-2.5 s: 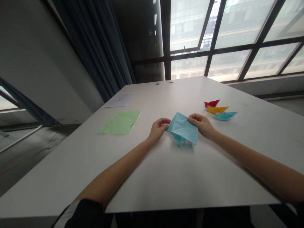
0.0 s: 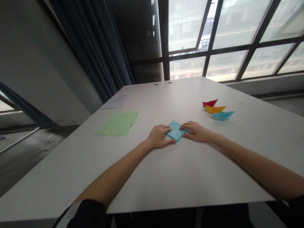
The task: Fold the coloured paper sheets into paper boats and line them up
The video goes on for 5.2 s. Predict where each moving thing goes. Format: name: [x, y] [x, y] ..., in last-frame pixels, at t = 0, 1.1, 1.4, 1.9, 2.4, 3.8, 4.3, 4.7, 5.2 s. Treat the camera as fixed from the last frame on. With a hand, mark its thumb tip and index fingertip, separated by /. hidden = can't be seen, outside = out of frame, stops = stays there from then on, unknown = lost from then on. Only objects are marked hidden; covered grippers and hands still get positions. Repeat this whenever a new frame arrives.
left hand: [176, 143]/[174, 130] [169, 132]/[172, 127] [167, 132]/[172, 129] [167, 134]/[170, 134] [164, 137]/[168, 135] [167, 132]/[169, 131] [166, 132]/[171, 130] [165, 133]/[170, 132] [162, 133]/[169, 127]
right hand: [184, 136]/[179, 130] [184, 130]/[180, 126] [184, 130]/[179, 126] [183, 131]/[179, 131] [186, 132]/[181, 132] [187, 137]/[182, 131] [181, 135]/[177, 133] stops

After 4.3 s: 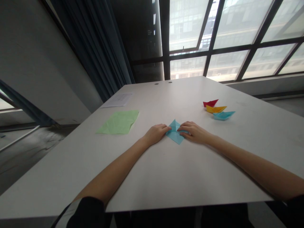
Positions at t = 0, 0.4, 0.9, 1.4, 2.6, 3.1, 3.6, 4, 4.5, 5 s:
left hand: [166, 132]/[171, 130] [165, 132]/[170, 131] [162, 132]/[170, 126] [167, 129]/[169, 129] [164, 131]/[168, 132] [172, 135]/[173, 134] [175, 138]/[173, 134] [173, 135]/[172, 131] [176, 138]/[176, 129] [177, 138]/[169, 129]
right hand: [181, 134]/[177, 132] [180, 136]/[174, 131] [181, 136]/[174, 131] [190, 135]/[177, 127] [189, 130]/[182, 131] [183, 132]/[180, 124] [185, 130]/[181, 124] [186, 132]/[181, 132] [182, 131]/[177, 130] [185, 129]/[185, 129]

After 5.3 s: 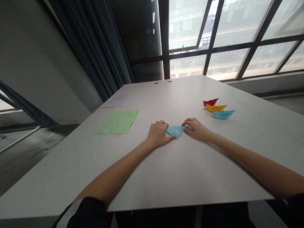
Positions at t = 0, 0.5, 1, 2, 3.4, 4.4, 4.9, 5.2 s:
light blue folded paper sheet: [176, 130] [172, 116] [171, 118] [175, 126] [177, 128] [178, 131] [178, 129] [177, 128]
left hand: [176, 138]/[169, 127] [173, 127]/[170, 123] [173, 123]/[169, 121] [178, 129]/[173, 125] [175, 127]/[174, 121] [173, 129]/[175, 124] [171, 128]/[172, 125] [173, 126]/[172, 123]
right hand: [185, 129]/[182, 127] [184, 124]/[185, 124] [178, 134]/[174, 121] [180, 131]/[174, 121] [181, 126]/[177, 116] [180, 126]/[176, 119] [182, 126]/[179, 119] [183, 125]/[177, 121]

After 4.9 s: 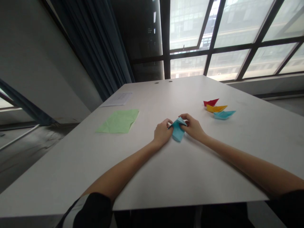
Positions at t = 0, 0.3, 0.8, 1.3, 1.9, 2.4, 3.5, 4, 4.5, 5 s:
left hand: [171, 128]/[173, 125] [173, 125]/[173, 123] [171, 127]/[175, 124] [174, 133]/[176, 128] [179, 143]/[175, 125] [174, 138]/[175, 125] [178, 126]/[177, 128] [177, 126]/[177, 130] [173, 122]/[173, 124] [167, 130]/[174, 128]
right hand: [183, 126]/[179, 118] [183, 125]/[178, 121] [184, 127]/[179, 123] [182, 131]/[177, 131] [182, 138]/[176, 130] [182, 133]/[178, 132] [180, 123]/[180, 125] [181, 121]/[181, 123] [179, 127]/[178, 123] [183, 129]/[179, 128]

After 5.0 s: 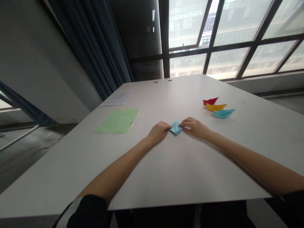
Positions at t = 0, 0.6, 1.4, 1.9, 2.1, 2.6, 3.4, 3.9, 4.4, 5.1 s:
left hand: [167, 129]/[173, 128] [171, 130]/[172, 131] [171, 132]/[177, 133] [165, 133]/[171, 131] [167, 133]/[172, 129] [170, 123]/[169, 123] [170, 128]/[170, 127] [169, 129]/[171, 128] [173, 131]/[174, 129] [173, 133]/[175, 134]
right hand: [183, 129]/[178, 127] [183, 130]/[179, 131] [180, 128]/[177, 128] [185, 128]/[181, 128] [185, 128]/[181, 128] [186, 123]/[182, 121] [182, 128]/[180, 126] [183, 128]/[180, 127] [184, 131]/[180, 130] [181, 131]/[177, 131]

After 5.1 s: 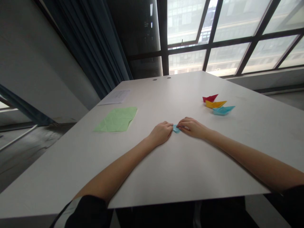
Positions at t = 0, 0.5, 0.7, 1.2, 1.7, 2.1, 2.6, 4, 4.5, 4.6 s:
light blue folded paper sheet: [176, 129] [176, 128] [176, 129] [177, 129] [173, 119] [174, 123] [176, 123] [176, 128] [175, 120] [175, 122]
right hand: [181, 128]/[176, 129] [181, 128]/[178, 129] [181, 127]/[182, 129] [182, 127]/[180, 126] [178, 127]/[179, 125] [176, 128]/[177, 123] [182, 122]/[178, 119] [176, 125]/[175, 123] [177, 123]/[177, 123] [178, 121]/[177, 120]

